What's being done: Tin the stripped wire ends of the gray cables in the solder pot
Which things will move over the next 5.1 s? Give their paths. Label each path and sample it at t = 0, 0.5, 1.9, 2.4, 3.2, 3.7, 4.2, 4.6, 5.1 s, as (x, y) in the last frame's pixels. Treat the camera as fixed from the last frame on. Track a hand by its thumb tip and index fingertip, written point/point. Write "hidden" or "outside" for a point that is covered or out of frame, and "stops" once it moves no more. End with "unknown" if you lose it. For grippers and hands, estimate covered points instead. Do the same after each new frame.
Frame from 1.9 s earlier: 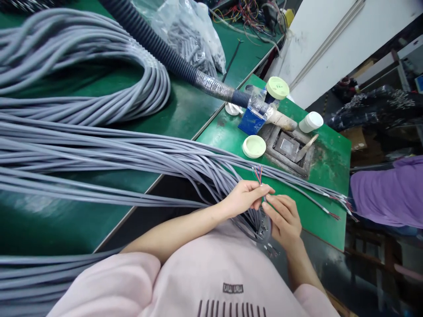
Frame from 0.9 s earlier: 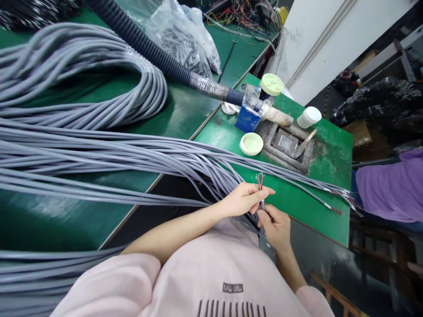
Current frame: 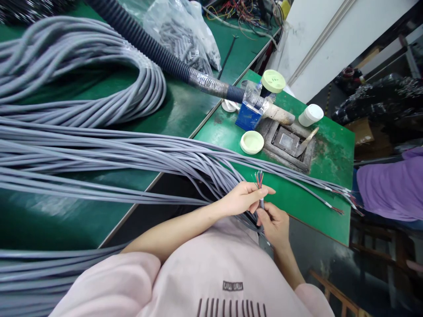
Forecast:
gray cable with stripped colored wire ends: (261, 203) (261, 203) (260, 203) (264, 210) (272, 190) (278, 178) (295, 177) (305, 177) (302, 177)
left hand: (270, 191)/(253, 212) (269, 191)/(253, 212) (258, 183)/(254, 178) (265, 193)/(265, 192) (252, 172)/(252, 168) (246, 170)/(247, 169) (243, 167)/(244, 167) stops
right hand: (258, 209)/(256, 217) (258, 209)/(256, 218) (260, 204)/(251, 211) (269, 197)/(256, 205) (268, 162)/(267, 165) (259, 141)/(261, 146) (281, 138)/(284, 144) (298, 143)/(300, 149) (294, 144)/(297, 150)

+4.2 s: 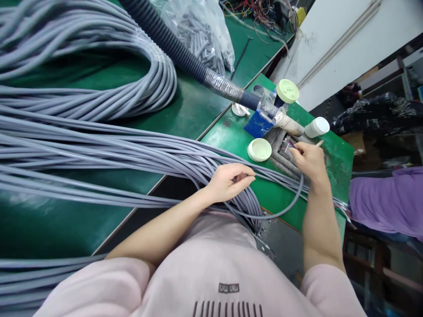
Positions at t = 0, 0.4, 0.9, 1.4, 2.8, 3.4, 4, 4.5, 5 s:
gray cable with stripped colored wire ends: (299, 189) (306, 188) (304, 188) (313, 236) (326, 204) (270, 196) (273, 219) (269, 227) (270, 228)
left hand: (254, 179)/(255, 178) (254, 180)/(255, 179) (254, 181)/(255, 179) (255, 181)/(257, 178) (283, 218)/(285, 204) (283, 216)/(265, 215) (285, 225)/(274, 231) (269, 201)/(262, 201) (265, 204)/(261, 201)
right hand: (290, 149)/(291, 155) (303, 155)/(304, 160) (299, 155)/(301, 161) (334, 216)/(331, 224) (278, 225)/(270, 219) (247, 236)/(241, 236) (278, 213)/(272, 213) (266, 211)/(266, 217) (263, 211)/(265, 219)

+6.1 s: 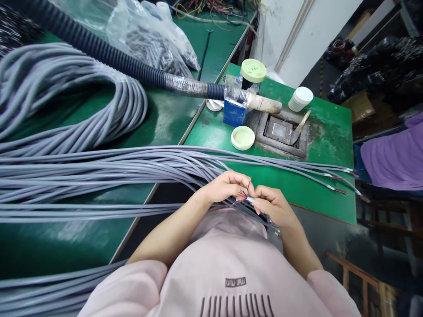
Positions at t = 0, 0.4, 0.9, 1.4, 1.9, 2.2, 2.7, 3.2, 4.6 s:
gray cable with stripped colored wire ends: (262, 211) (262, 212) (262, 211) (260, 194) (271, 187) (269, 181) (284, 186) (282, 183) (299, 180)
left hand: (249, 195)/(249, 196) (250, 198)/(249, 200) (249, 196)/(248, 198) (254, 189)/(251, 186) (260, 183)/(259, 181) (258, 176)/(255, 176) (237, 170)/(240, 168) stops
right hand: (251, 201)/(258, 208) (252, 201)/(258, 209) (252, 200)/(257, 207) (243, 199)/(249, 176) (263, 185)/(258, 175) (265, 178)/(259, 177) (254, 134)/(261, 143) (247, 132)/(251, 136) (288, 129)/(291, 135)

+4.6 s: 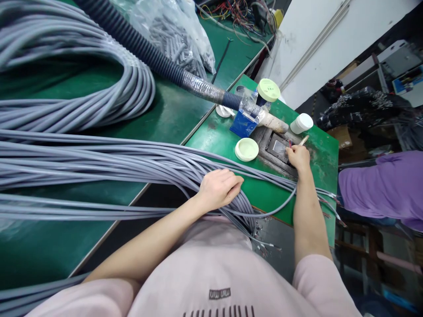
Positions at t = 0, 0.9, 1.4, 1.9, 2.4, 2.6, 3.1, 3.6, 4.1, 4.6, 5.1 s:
gray cable with stripped colored wire ends: (290, 198) (289, 198) (288, 198) (288, 198) (294, 208) (284, 216) (275, 193) (274, 193) stops
left hand: (240, 183)/(241, 182) (240, 183)/(241, 182) (240, 183)/(241, 183) (239, 183)/(241, 182) (240, 184)/(242, 184) (251, 187)/(250, 184) (267, 192)/(265, 182) (268, 187)/(262, 186) (266, 183)/(256, 189) stops
right hand: (287, 148)/(288, 154) (287, 148)/(288, 153) (286, 147)/(288, 150) (286, 147)/(287, 151) (297, 164)/(297, 176) (288, 176)/(282, 183) (268, 184)/(265, 191) (270, 185)/(267, 195) (267, 185)/(264, 194) (268, 185)/(265, 194) (264, 190)/(262, 191)

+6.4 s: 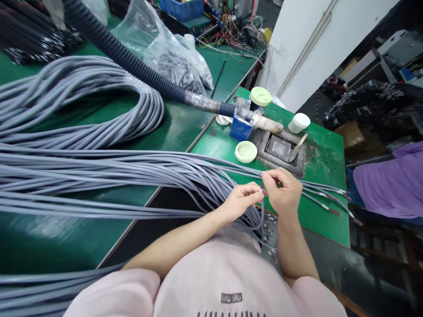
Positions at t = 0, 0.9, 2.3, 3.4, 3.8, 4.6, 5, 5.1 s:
gray cable with stripped colored wire ends: (262, 207) (262, 207) (261, 203) (260, 203) (260, 203) (256, 203) (262, 202) (280, 196)
left hand: (266, 194)/(264, 200) (267, 193)/(261, 197) (259, 184)/(259, 189) (258, 185)/(259, 188) (259, 184)/(260, 189) (253, 178)/(257, 183) stops
right hand: (264, 174)/(263, 184) (280, 168)/(273, 176) (254, 173)/(256, 174) (252, 172)/(255, 177) (252, 173)/(255, 175) (262, 189)/(253, 184) (253, 194)/(249, 183) (265, 186)/(260, 175)

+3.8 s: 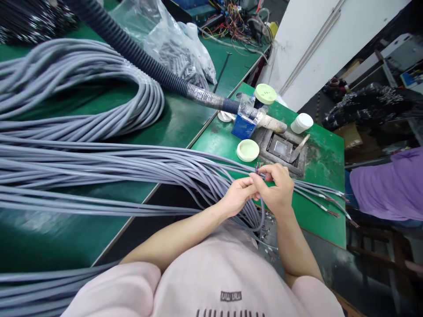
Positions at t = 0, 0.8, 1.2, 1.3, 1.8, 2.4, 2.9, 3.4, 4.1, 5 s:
gray cable with stripped colored wire ends: (262, 204) (259, 204) (266, 203) (284, 198) (312, 164) (287, 156) (289, 157) (315, 156) (305, 157) (274, 225)
left hand: (262, 185)/(262, 189) (257, 179)/(260, 184) (257, 174)/(260, 180) (259, 176)/(261, 181) (233, 168)/(236, 164) (233, 168)/(236, 164) (233, 167)/(236, 164) (233, 169)/(236, 165) (233, 167)/(236, 165) (266, 193)/(263, 209)
right hand: (255, 173)/(259, 176) (265, 190)/(257, 185) (256, 195)/(253, 183) (269, 187)/(265, 176) (278, 134)/(271, 139) (250, 129)/(250, 136) (252, 127)/(252, 135) (296, 126)/(293, 132) (293, 129)/(291, 135) (267, 221)/(263, 213)

